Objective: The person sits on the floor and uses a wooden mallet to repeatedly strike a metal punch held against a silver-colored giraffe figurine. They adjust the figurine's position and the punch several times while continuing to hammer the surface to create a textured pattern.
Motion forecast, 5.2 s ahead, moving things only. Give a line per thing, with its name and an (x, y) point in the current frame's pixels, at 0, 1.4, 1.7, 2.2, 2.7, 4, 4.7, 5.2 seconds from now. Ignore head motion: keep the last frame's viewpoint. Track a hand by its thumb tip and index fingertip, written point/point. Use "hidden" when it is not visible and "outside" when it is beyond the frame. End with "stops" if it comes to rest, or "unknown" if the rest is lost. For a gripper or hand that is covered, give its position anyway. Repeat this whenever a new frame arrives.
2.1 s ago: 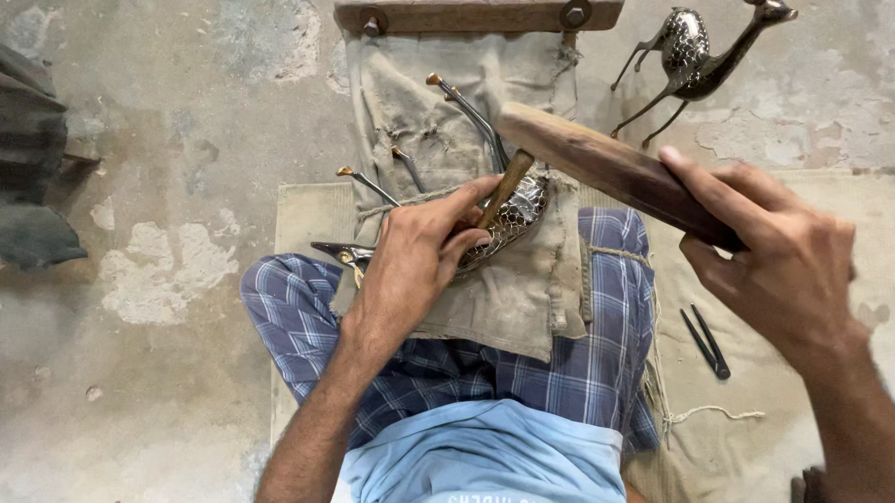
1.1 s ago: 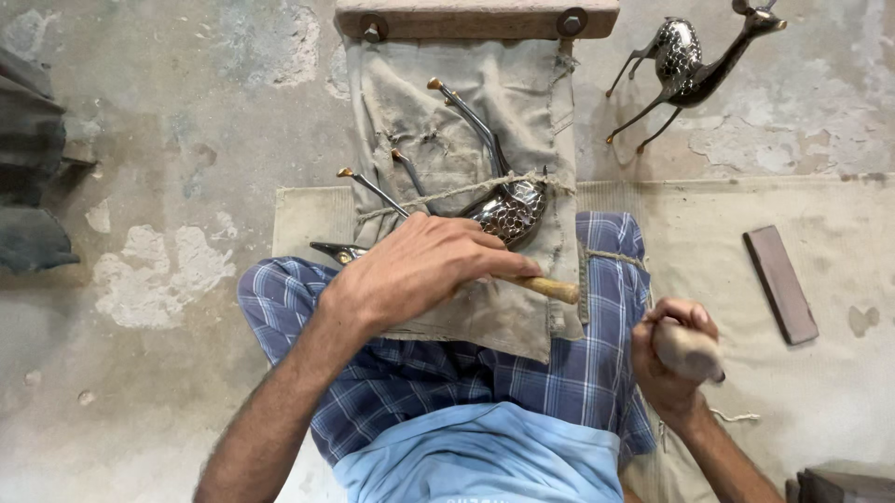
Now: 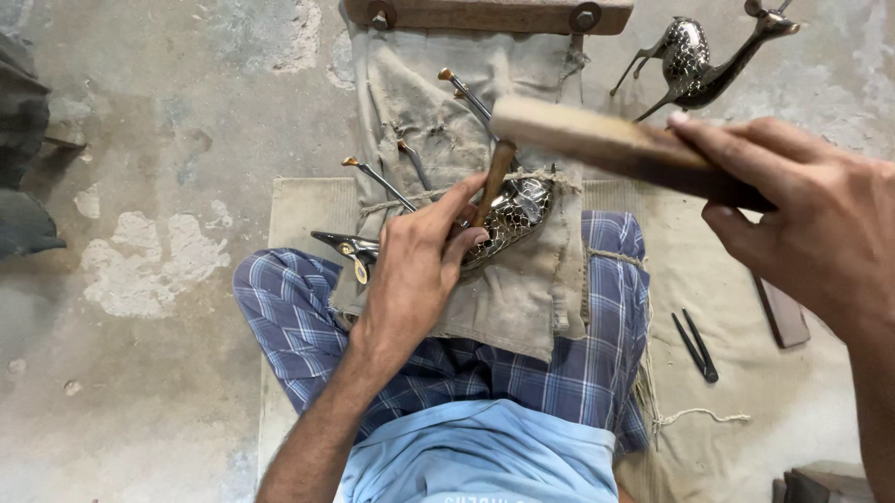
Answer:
wooden mallet stick: (650, 156) (566, 128) (527, 128) (584, 129) (571, 116) (605, 143) (689, 132) (701, 199)
wood-handled metal punch: (492, 186) (440, 201) (427, 212) (437, 203) (439, 197) (467, 195) (509, 195) (527, 216)
left hand: (481, 234)/(486, 172) (464, 238)/(432, 201) (462, 243)/(422, 211) (464, 233)/(431, 190) (468, 234)/(429, 194) (483, 240)/(457, 187) (497, 240)/(504, 175) (501, 258)/(526, 200)
right hand: (717, 209)/(687, 131) (660, 128)/(576, 80) (631, 133)/(552, 71) (673, 150)/(609, 84) (663, 145)/(607, 77) (697, 163)/(619, 102) (690, 231)/(720, 147) (675, 275)/(715, 209)

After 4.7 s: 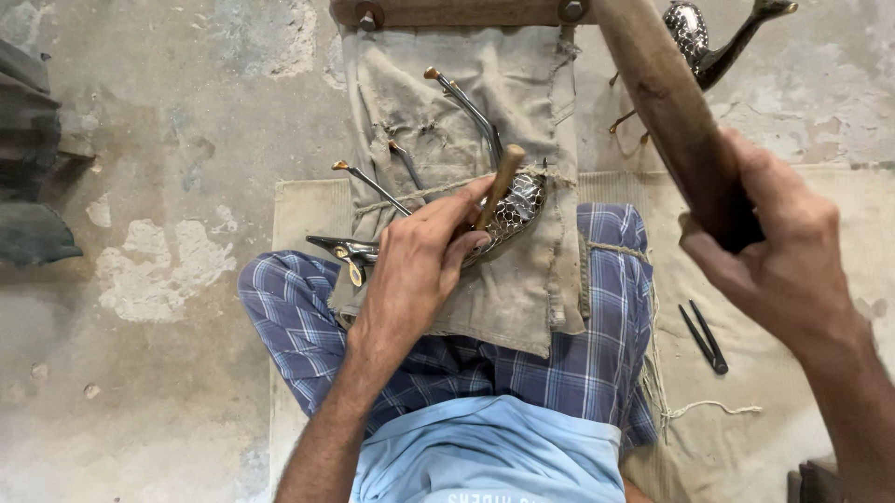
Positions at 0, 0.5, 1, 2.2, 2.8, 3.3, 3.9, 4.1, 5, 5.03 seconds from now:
wooden mallet stick: (681, 119) (698, 187) (677, 288) (608, 130) (591, 162) (791, 133) (598, 87) (573, 90) (649, 199) (685, 193)
wood-handled metal punch: (498, 190) (518, 211) (539, 243) (450, 199) (448, 209) (421, 194) (435, 188) (440, 189) (501, 211) (501, 212)
left hand: (488, 236)/(491, 170) (493, 254)/(516, 195) (479, 253)/(539, 226) (468, 243)/(440, 183) (473, 243)/(436, 193) (447, 232)/(407, 176) (455, 233)/(424, 176) (457, 234)/(432, 177) (473, 258)/(493, 196) (474, 258)/(496, 196)
right hand: (686, 220)/(713, 133) (673, 266)/(712, 196) (643, 303)/(661, 262) (689, 164)/(628, 90) (690, 176)/(621, 106) (646, 225)/(663, 160) (646, 165)/(641, 67) (673, 150)/(630, 55) (666, 256)/(681, 183) (665, 259)/(688, 186)

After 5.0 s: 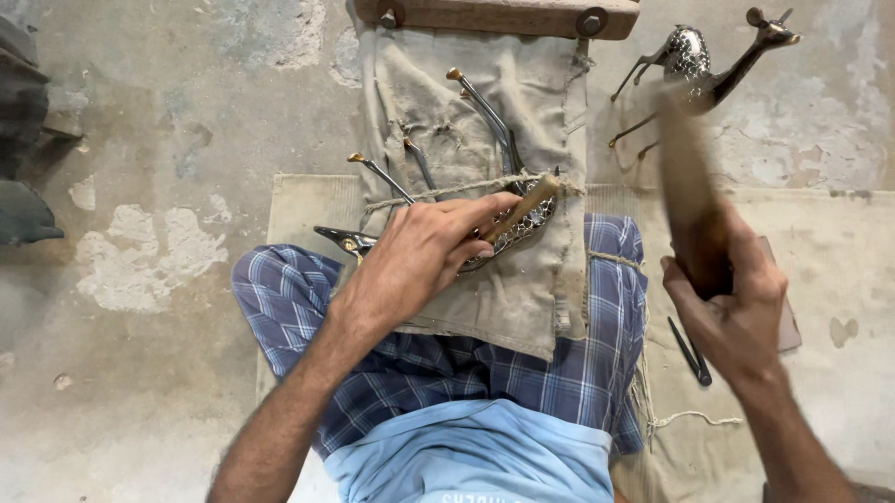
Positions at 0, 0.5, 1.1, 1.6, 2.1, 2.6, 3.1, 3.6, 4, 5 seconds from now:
wooden mallet stick: (692, 203) (705, 223) (633, 281) (648, 255) (635, 211) (646, 182) (649, 152) (598, 140) (629, 191) (659, 252)
wood-handled metal punch: (519, 211) (524, 217) (532, 246) (499, 191) (500, 204) (494, 192) (481, 188) (454, 184) (488, 200) (522, 232)
left hand: (490, 255)/(515, 195) (489, 258)/(522, 202) (483, 266)/(535, 234) (477, 238)/(492, 180) (474, 245)/(498, 186) (477, 234)/(483, 180) (470, 234)/(473, 179) (460, 230)/(448, 177) (474, 244)/(480, 190) (476, 263)/(514, 224)
right hand: (668, 266)/(697, 196) (672, 279)/(725, 224) (637, 323)/(666, 281) (650, 304)/(672, 245) (695, 260)/(687, 199) (686, 229)/(680, 156) (684, 206)/(677, 113) (685, 179)/(630, 111) (678, 247)/(651, 168) (658, 295)/(693, 246)

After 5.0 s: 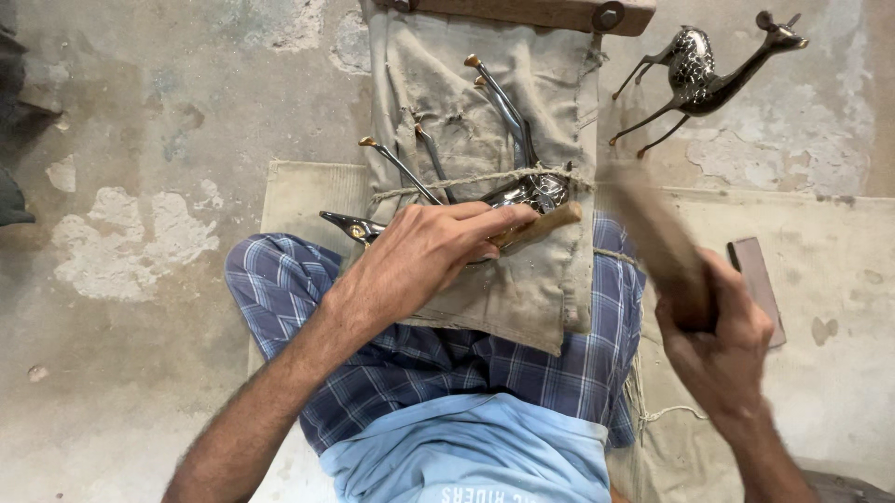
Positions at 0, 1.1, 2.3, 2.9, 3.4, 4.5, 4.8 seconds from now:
wooden mallet stick: (664, 251) (626, 313) (697, 226) (662, 221) (679, 170) (580, 180) (565, 161)
wood-handled metal punch: (536, 228) (539, 273) (535, 213) (517, 208) (494, 200) (442, 213) (437, 208)
left hand: (487, 257)/(529, 219) (479, 264)/(534, 262) (487, 245)/(531, 201) (477, 243)/(509, 190) (474, 240)/(486, 182) (463, 237)/(437, 194) (461, 241)/(431, 191)
right hand: (661, 293)/(699, 246) (646, 323)/(661, 300) (664, 283)/(709, 223) (683, 262)/(705, 201) (709, 237)/(732, 149) (694, 202)/(611, 122) (694, 198)/(617, 117)

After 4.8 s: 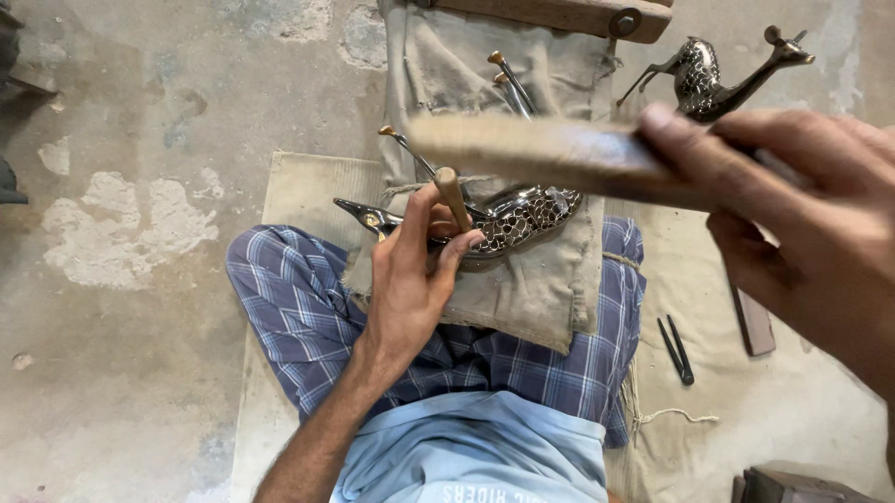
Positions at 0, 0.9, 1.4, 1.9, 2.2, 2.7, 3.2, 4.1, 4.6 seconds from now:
wooden mallet stick: (594, 159) (691, 230) (686, 287) (663, 263) (629, 267) (722, 269) (683, 250) (661, 156) (633, 185)
wood-handled metal punch: (454, 201) (521, 225) (546, 253) (537, 218) (534, 224) (535, 239) (542, 231) (486, 189) (482, 196)
left hand: (476, 236)/(450, 184) (487, 252)/(517, 208) (495, 263)/(544, 239) (498, 250)/(533, 201) (496, 251)/(538, 208) (491, 257)/(537, 221) (498, 252)/(539, 216) (485, 229)/(481, 174) (479, 232)/(479, 176)
right hand: (719, 201)/(656, 117) (710, 278)/(746, 200) (696, 296)/(724, 269) (666, 308)/(699, 249) (656, 318)/(661, 252) (702, 284)/(752, 250) (697, 275)/(719, 224) (715, 222)/(730, 132) (706, 231)/(678, 159)

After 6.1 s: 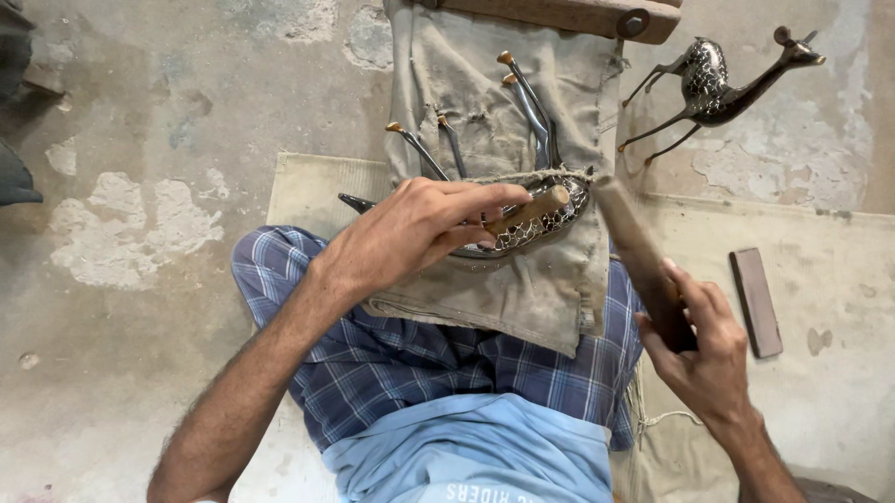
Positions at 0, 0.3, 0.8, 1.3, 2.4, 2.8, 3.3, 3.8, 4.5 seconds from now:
wooden mallet stick: (646, 268) (652, 259) (703, 270) (704, 184) (674, 191) (663, 262) (656, 273) (683, 273) (660, 245)
wood-handled metal punch: (527, 212) (535, 227) (538, 238) (504, 195) (504, 205) (525, 227) (525, 208) (533, 237) (531, 224)
left hand: (484, 245)/(522, 201) (484, 245)/(533, 211) (477, 245)/(534, 220) (476, 235)/(500, 177) (471, 246)/(498, 191) (471, 244)/(520, 215) (480, 238)/(523, 196) (480, 253)/(531, 227) (465, 239)/(521, 209)
right hand: (641, 320)/(669, 263) (647, 318)/(681, 259) (671, 293)/(735, 247) (687, 247)/(731, 182) (688, 269)/(718, 181) (680, 287)/(708, 248) (644, 322)/(685, 269) (648, 307)/(700, 256) (650, 295)/(682, 234)

